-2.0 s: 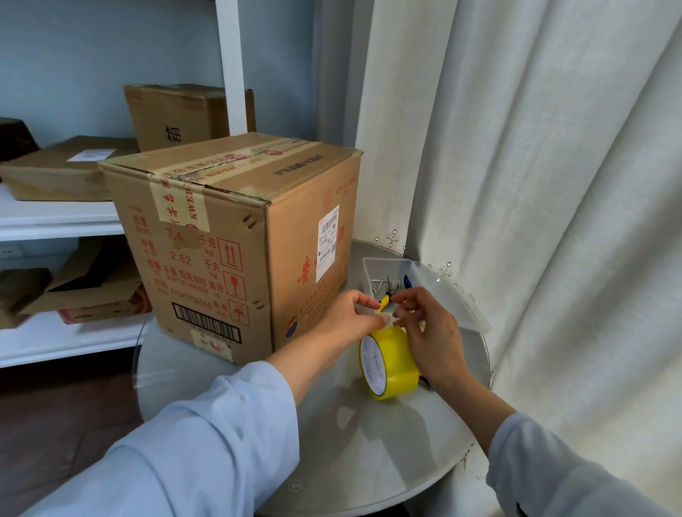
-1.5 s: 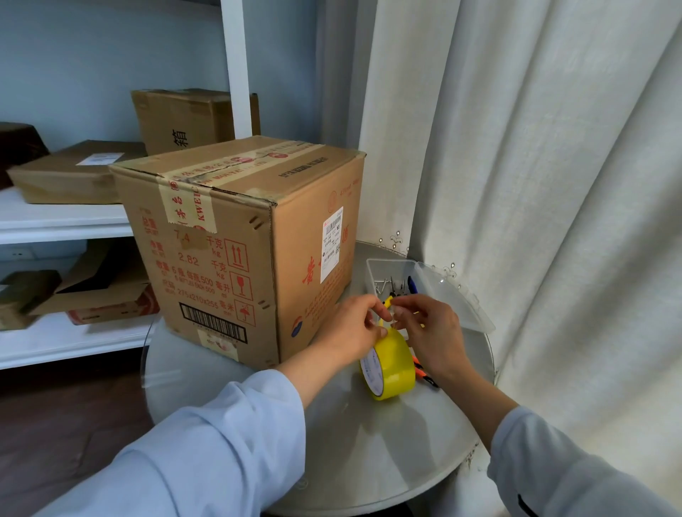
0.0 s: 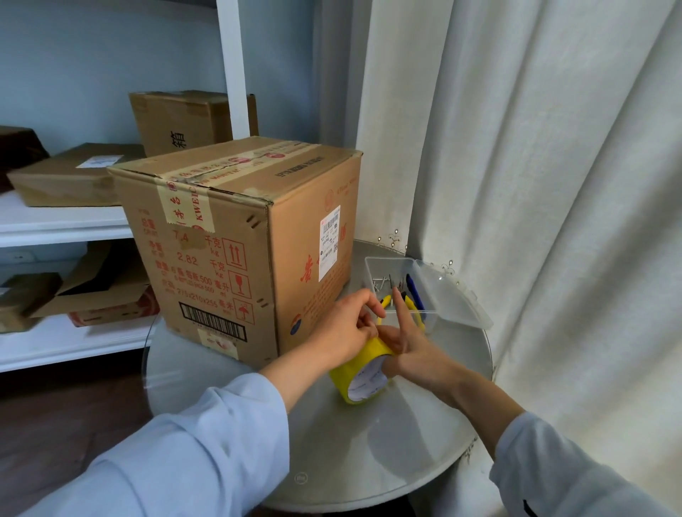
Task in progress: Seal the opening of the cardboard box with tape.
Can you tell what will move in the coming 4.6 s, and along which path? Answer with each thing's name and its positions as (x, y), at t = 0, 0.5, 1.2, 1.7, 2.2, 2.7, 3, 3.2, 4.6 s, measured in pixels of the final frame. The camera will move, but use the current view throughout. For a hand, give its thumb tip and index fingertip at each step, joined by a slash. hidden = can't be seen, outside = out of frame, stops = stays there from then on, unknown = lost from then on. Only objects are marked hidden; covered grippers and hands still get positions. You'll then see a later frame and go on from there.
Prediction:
yellow tape roll: (361, 371) (380, 357) (390, 365) (409, 366) (407, 362) (399, 353) stops
left hand: (371, 330)/(384, 317) (381, 313)/(385, 305) (375, 288)/(391, 279) (352, 350)/(352, 337) (341, 357)/(349, 332) (335, 355)/(350, 336) (338, 336)/(354, 319) (320, 317)/(339, 302) (181, 268)/(158, 242)
right hand: (385, 368)/(392, 286) (400, 341)/(413, 280) (395, 345)/(419, 279) (429, 341)/(451, 281) (429, 339)/(447, 279) (413, 321)/(426, 265) (378, 277)/(372, 272) (364, 277)/(357, 270) (291, 268)/(361, 261)

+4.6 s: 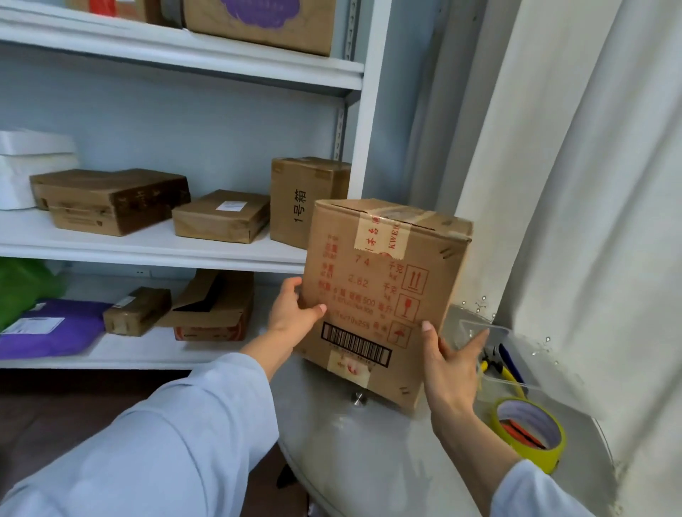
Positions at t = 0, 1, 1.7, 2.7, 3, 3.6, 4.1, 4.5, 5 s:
large cardboard box with red print: (378, 298) (392, 295) (386, 294) (380, 287) (381, 289) (382, 286) (407, 309) stops
left hand: (325, 305)/(306, 280) (342, 215)/(326, 214) (325, 321)/(310, 302) (347, 208)/(341, 205) (346, 207)/(344, 213) (357, 204)/(338, 218) (413, 229)/(419, 219) (530, 215)/(497, 207) (480, 246)/(477, 244)
right hand: (429, 320)/(488, 323) (496, 224)/(527, 225) (458, 332)/(508, 304) (455, 236)/(514, 215) (450, 232)/(505, 219) (481, 206)/(510, 190) (536, 210)/(533, 202) (508, 210)/(498, 215) (493, 236)/(493, 237)

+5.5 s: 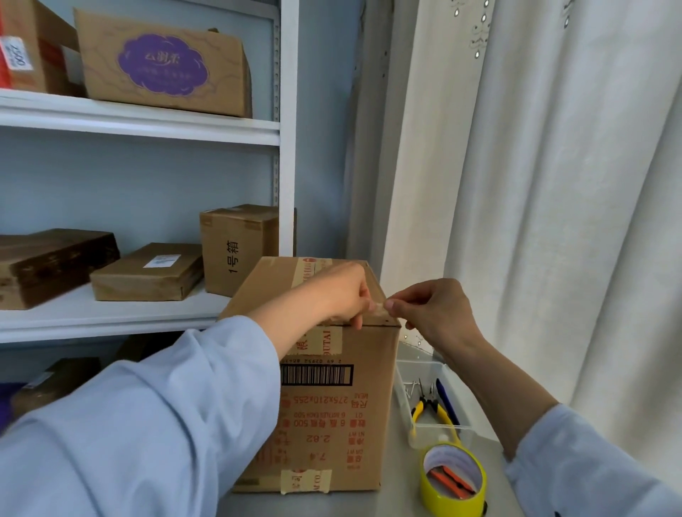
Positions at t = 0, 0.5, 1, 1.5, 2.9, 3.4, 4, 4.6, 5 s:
large cardboard box with red print: (318, 373) (318, 373) (318, 373) (318, 373) (291, 361) (269, 357) (262, 351) (274, 367) (274, 367)
left hand: (380, 302)/(372, 309) (381, 311)/(370, 316) (371, 315)/(369, 319) (350, 310)/(381, 312) (286, 318)/(259, 318) (273, 326)/(285, 320) (306, 293)/(309, 283) (323, 313)/(343, 283) (323, 321)/(345, 296)
right hand: (387, 300)/(389, 300) (391, 309)/(392, 295) (385, 312)/(391, 297) (387, 300)/(378, 302) (364, 273)/(367, 280) (328, 291)/(341, 277) (334, 303)/(341, 285) (383, 329)/(388, 304) (397, 436)/(405, 433)

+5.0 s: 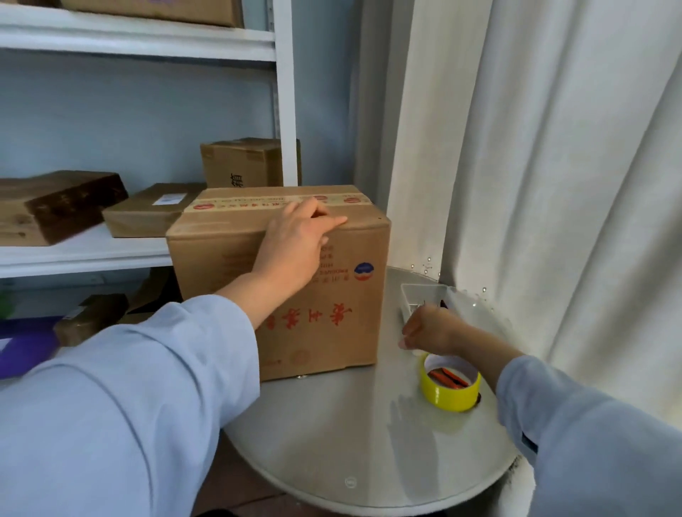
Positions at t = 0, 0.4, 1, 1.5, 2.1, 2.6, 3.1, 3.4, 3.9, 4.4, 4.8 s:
yellow tape roll: (449, 382) (449, 382) (442, 391) (446, 383) (388, 321) (370, 318) (334, 330) (340, 319) (348, 305) (337, 306) (335, 309)
left hand: (325, 232)/(346, 207) (373, 330)/(389, 322) (376, 351)/(390, 343) (376, 351)/(387, 345) (392, 292)/(390, 273) (387, 270)/(378, 274) (359, 290)/(366, 286) (360, 261)/(365, 276) (375, 255)/(375, 262) (367, 266)/(363, 268) (365, 273)/(363, 275)
right hand: (397, 340)/(405, 339) (399, 350)/(404, 333) (416, 359)/(414, 341) (429, 340)/(421, 329) (393, 275)/(391, 277) (372, 243)/(365, 265) (385, 229)/(382, 228) (370, 264)/(361, 250) (361, 244)/(356, 242) (364, 244)/(362, 242) (365, 242)/(366, 247)

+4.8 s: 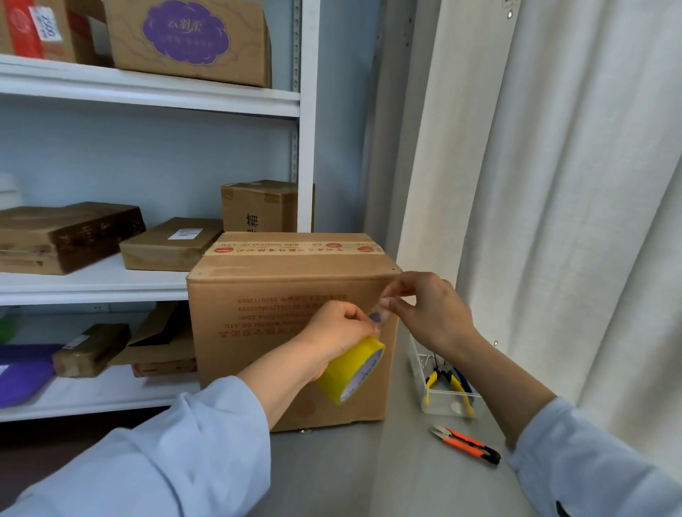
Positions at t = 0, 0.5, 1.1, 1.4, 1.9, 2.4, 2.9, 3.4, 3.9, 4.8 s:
yellow tape roll: (351, 369) (362, 373) (399, 330) (401, 322) (378, 332) (403, 329) (408, 330) (406, 332) (407, 329) (408, 340)
left hand: (381, 329)/(378, 330) (389, 319)/(379, 328) (411, 283)/(412, 289) (409, 274)/(410, 280) (387, 279)/(392, 285) (402, 276)/(410, 283) (398, 274)/(411, 285) (398, 275)/(410, 288) (397, 278)/(405, 286) (411, 288)/(407, 304)
right hand: (382, 297)/(383, 303) (386, 288)/(382, 290) (396, 250)/(391, 250) (388, 250)/(386, 253) (376, 257)/(374, 257) (383, 261)/(380, 262) (383, 264)/(383, 254) (389, 261)/(379, 262) (387, 257)/(378, 256) (379, 269)/(381, 258)

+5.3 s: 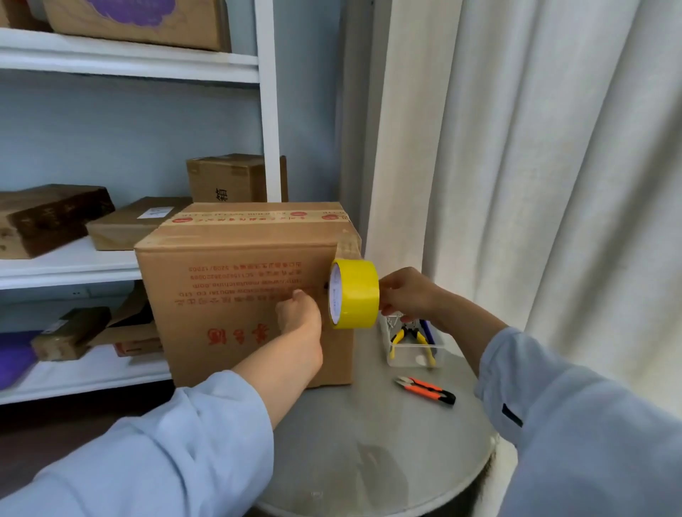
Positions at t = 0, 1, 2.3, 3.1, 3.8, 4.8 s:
large cardboard box with red print: (250, 293) (250, 293) (250, 293) (250, 293) (250, 293) (264, 300)
yellow tape roll: (354, 293) (354, 293) (353, 297) (341, 317) (308, 297) (198, 304)
orange and black snips: (425, 390) (415, 388) (399, 252) (393, 236) (348, 225) (323, 257)
left hand: (295, 292)/(303, 304) (328, 346)/(331, 339) (357, 249)/(355, 256) (348, 271)/(349, 278) (321, 242)/(318, 243) (204, 254)/(203, 255)
right hand: (375, 290)/(372, 302) (396, 369)/(408, 374) (377, 248)/(375, 269) (366, 235)/(370, 252) (346, 231)/(349, 241) (326, 225)/(323, 235)

